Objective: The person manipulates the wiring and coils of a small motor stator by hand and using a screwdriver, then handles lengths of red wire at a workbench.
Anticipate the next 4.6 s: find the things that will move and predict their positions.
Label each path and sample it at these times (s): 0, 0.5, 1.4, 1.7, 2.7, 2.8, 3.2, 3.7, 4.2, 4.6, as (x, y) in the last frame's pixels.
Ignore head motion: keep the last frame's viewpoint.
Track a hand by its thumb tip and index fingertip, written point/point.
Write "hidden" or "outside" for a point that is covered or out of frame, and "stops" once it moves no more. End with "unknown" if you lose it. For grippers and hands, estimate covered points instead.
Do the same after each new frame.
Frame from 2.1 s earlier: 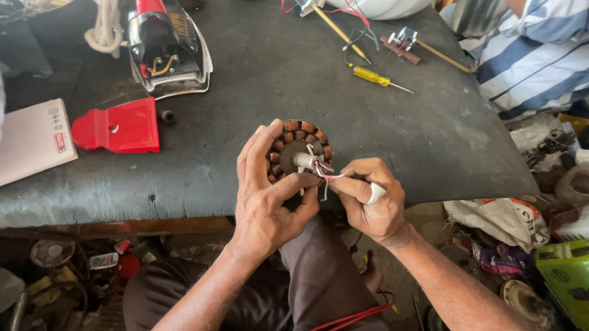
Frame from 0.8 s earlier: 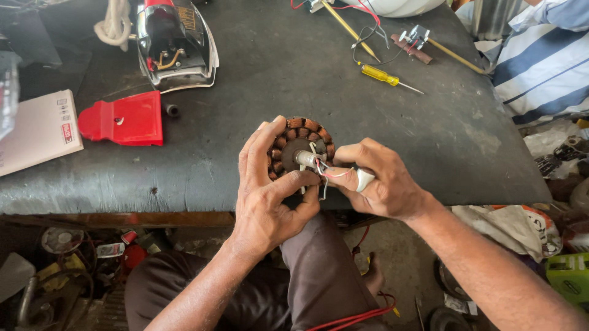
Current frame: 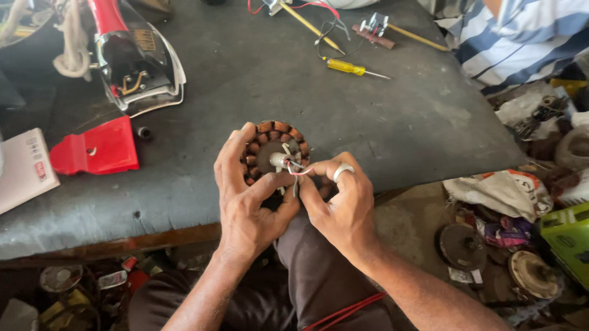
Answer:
right hand: (306, 177)/(311, 171) (309, 185)/(311, 175) (319, 168)/(319, 164) (310, 178)/(305, 178) (303, 178)/(307, 168) (308, 176)/(313, 169) (312, 181)/(308, 181) (314, 178)/(313, 182) (307, 183)/(298, 179) (307, 182)/(308, 170)

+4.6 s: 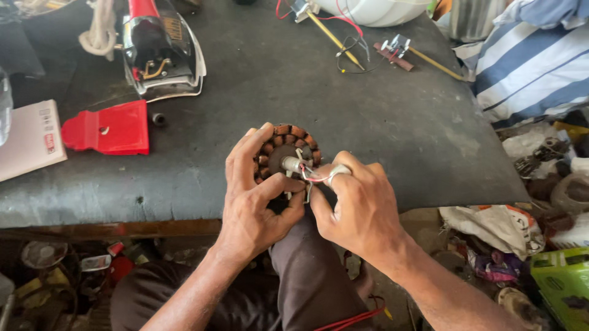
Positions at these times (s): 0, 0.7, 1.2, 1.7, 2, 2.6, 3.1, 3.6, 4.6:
right hand: (317, 190)/(319, 178) (328, 194)/(320, 194) (317, 190)/(319, 188) (314, 182)/(320, 176) (333, 176)/(334, 169) (330, 192)/(324, 192) (322, 190)/(321, 185) (314, 181)/(322, 174) (330, 191)/(328, 185)

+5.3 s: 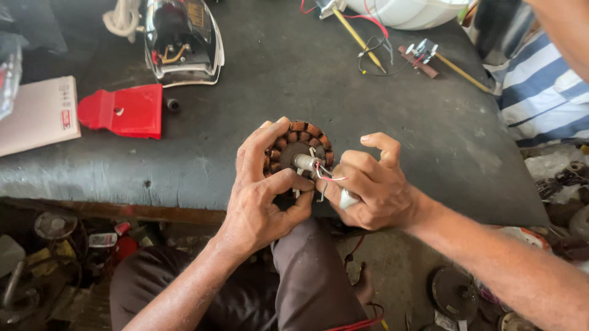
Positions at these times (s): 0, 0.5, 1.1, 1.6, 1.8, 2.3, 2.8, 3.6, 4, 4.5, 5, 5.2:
left hand: (305, 195)/(304, 187) (306, 194)/(306, 182) (305, 194)/(303, 183) (305, 196)/(303, 184) (305, 195)/(304, 180) (307, 200)/(289, 157) stops
right hand: (322, 187)/(326, 188) (321, 189)/(326, 175) (319, 186)/(328, 187) (318, 189)/(335, 190) (353, 177)/(358, 174) (330, 186)/(340, 166) (324, 182)/(337, 155) (322, 175)/(338, 139) (318, 176)/(335, 133) (328, 174)/(337, 127) stops

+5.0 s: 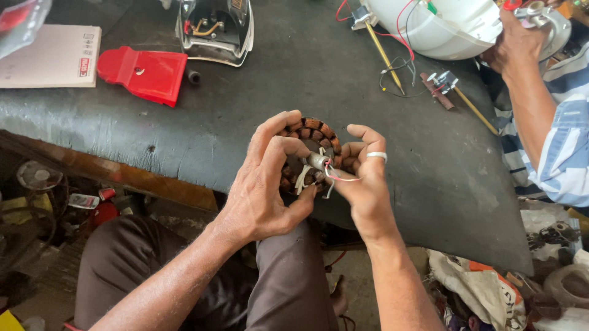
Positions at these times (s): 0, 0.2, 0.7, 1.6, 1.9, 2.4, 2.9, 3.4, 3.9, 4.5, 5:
folded brown sandpaper strip: (437, 91) (437, 91) (437, 91) (437, 91) (437, 91) (440, 96) (422, 134) (384, 156) (348, 185) (350, 186) (344, 188)
right hand: (327, 176)/(351, 130) (328, 177)/(348, 130) (331, 175)/(350, 121) (340, 171)/(362, 124) (358, 162)/(357, 138) (445, 109)/(456, 103) (437, 142)/(442, 137) (385, 169)/(388, 149) (340, 180)/(337, 169) (342, 177)/(339, 171) (337, 178)/(332, 171)

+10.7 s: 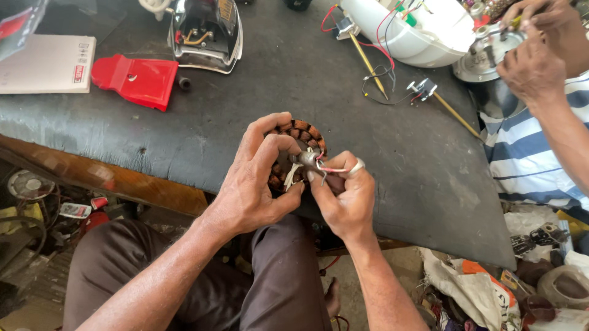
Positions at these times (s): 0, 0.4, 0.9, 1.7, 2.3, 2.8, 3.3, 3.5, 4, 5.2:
motor stator with copper coils: (295, 155) (297, 156) (295, 155) (294, 152) (307, 147) stops
folded brown sandpaper strip: (332, 180) (331, 184) (346, 173) (395, 161) (421, 158) stops
length of red wire: (63, 328) (63, 328) (63, 328) (63, 328) (63, 328) (63, 328) outside outside outside outside
left hand: (293, 187)/(294, 147) (295, 188)/(295, 147) (297, 185)/(293, 147) (295, 190)/(290, 148) (283, 189)/(272, 144) outside (110, 314)/(132, 302) (64, 288)/(79, 265) outside/(236, 315) (225, 284)/(238, 245)
right hand: (315, 173)/(323, 171) (312, 176)/(320, 174) (330, 166)/(337, 167) (375, 165)/(389, 155) (378, 181)/(373, 170) unknown

